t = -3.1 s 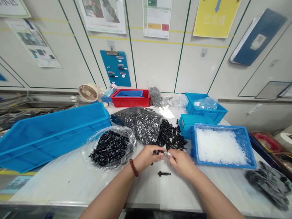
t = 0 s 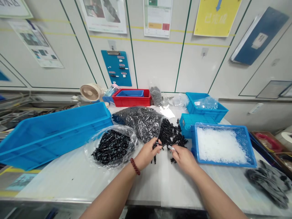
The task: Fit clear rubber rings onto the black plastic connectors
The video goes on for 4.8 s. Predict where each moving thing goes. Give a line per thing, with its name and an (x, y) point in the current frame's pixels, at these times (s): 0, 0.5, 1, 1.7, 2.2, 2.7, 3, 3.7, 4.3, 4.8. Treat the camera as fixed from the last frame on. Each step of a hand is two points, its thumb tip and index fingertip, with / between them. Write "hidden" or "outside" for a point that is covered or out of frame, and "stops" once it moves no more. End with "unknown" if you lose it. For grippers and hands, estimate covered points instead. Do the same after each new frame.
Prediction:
small white-handled metal tool: (171, 148) (169, 152) (169, 156) (167, 154) (171, 155) (173, 149) (174, 149) (170, 149) (169, 152) (171, 154)
black plastic connector: (157, 145) (158, 149) (161, 153) (159, 151) (160, 151) (156, 144) hidden hidden hidden hidden
black plastic connector: hidden hidden hidden hidden hidden hidden hidden (154, 144) (157, 146) (159, 152)
left hand: (160, 146)/(161, 146) (161, 151)/(163, 152) (162, 156)/(165, 155) (161, 151)/(164, 152) (163, 154)/(166, 154) (160, 146)/(160, 143) (159, 149)/(152, 155) (159, 144)/(159, 146) (161, 148)/(162, 149) (165, 152)/(167, 153)
right hand: (173, 150)/(172, 155) (172, 155)/(171, 158) (169, 156)/(170, 160) (171, 156)/(168, 157) (168, 155)/(172, 160) (173, 150)/(174, 154) (174, 151)/(173, 150) (173, 152)/(171, 155) (171, 155)/(170, 159) (169, 155)/(172, 160)

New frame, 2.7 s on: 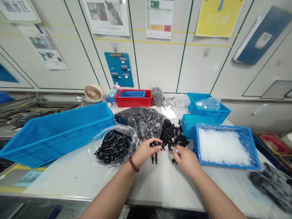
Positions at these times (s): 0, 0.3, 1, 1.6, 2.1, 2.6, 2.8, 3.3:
small white-handled metal tool: (175, 149) (175, 149) (171, 149) (170, 153) (172, 154) (168, 153) stops
black plastic connector: hidden hidden (155, 144) (158, 147) (161, 152) (159, 149) stops
left hand: (161, 147)/(161, 144) (160, 150)/(153, 155) (160, 144)/(160, 146) (162, 149)/(163, 149) (166, 153)/(168, 153) (165, 151)/(167, 151) stops
right hand: (175, 151)/(176, 154) (176, 151)/(174, 151) (174, 152)/(173, 156) (173, 155)/(172, 159) (171, 155)/(173, 160) (173, 156)/(169, 157) stops

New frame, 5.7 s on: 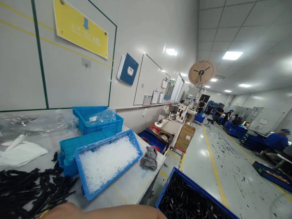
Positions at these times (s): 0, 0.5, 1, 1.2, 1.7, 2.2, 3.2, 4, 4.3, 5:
small white-handled metal tool: hidden hidden outside outside outside (24, 218) outside outside outside outside

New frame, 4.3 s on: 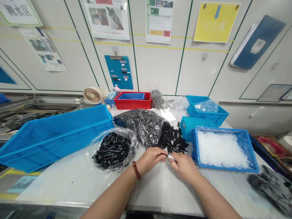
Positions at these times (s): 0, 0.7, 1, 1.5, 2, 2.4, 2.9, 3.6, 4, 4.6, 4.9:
small white-handled metal tool: (171, 157) (175, 156) (178, 150) (176, 148) (176, 151) (172, 157) (171, 157) (173, 157) (179, 150) (175, 149) (175, 150)
black plastic connector: hidden hidden hidden (164, 150) (158, 146) (163, 154) (163, 154) (163, 154) (165, 152) hidden hidden
left hand: (166, 155)/(168, 156) (162, 156)/(165, 155) (169, 160)/(171, 155) (164, 152)/(166, 152) (160, 147)/(162, 148) (165, 155)/(166, 156) (164, 154)/(168, 155) (165, 155)/(168, 157) (167, 157)/(171, 154) (162, 152)/(165, 151) (162, 147)/(164, 147)
right hand: (171, 159)/(172, 162) (173, 155)/(175, 161) (175, 149)/(177, 156) (176, 150)/(174, 153) (176, 152)/(175, 157) (172, 159)/(173, 162) (172, 159)/(171, 161) (171, 158)/(174, 163) (178, 148)/(180, 156) (176, 150)/(173, 154) (175, 152)/(175, 157)

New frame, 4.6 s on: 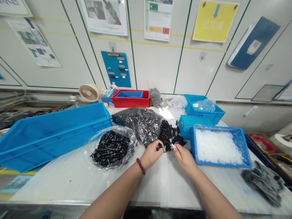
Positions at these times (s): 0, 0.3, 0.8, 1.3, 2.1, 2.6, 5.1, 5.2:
small white-handled metal tool: (173, 147) (174, 148) (170, 154) (171, 155) (172, 155) (175, 150) (171, 149) (174, 149)
black plastic connector: (160, 147) (158, 145) (159, 149) (161, 152) (161, 151) (158, 147) (157, 144) (158, 143)
left hand: (161, 149)/(164, 149) (161, 145)/(163, 145) (162, 152)/(163, 151) (166, 155)/(166, 155) (165, 152)/(168, 153) (163, 149)/(162, 148) (163, 146)/(160, 144) (161, 145)/(161, 144)
right hand: (174, 148)/(172, 151) (174, 150)/(174, 155) (172, 156)/(172, 160) (169, 157)/(171, 162) (170, 155)/(172, 160) (174, 150)/(173, 154) stops

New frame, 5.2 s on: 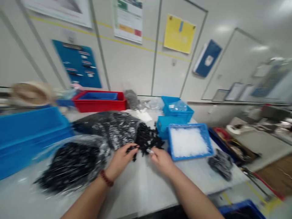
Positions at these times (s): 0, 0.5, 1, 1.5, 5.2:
small white-handled metal tool: (151, 151) (147, 155) (146, 158) (147, 160) (143, 162)
black plastic connector: (132, 148) (133, 153) (135, 156) (136, 159) hidden
left hand: (136, 150)/(136, 149) (136, 155)/(138, 154) (136, 157)/(139, 157) (138, 161)/(141, 158) unknown
right hand: (151, 155)/(149, 157) (149, 157)/(148, 161) (148, 160)/(147, 164) (145, 161)/(148, 166) (145, 168)/(144, 165)

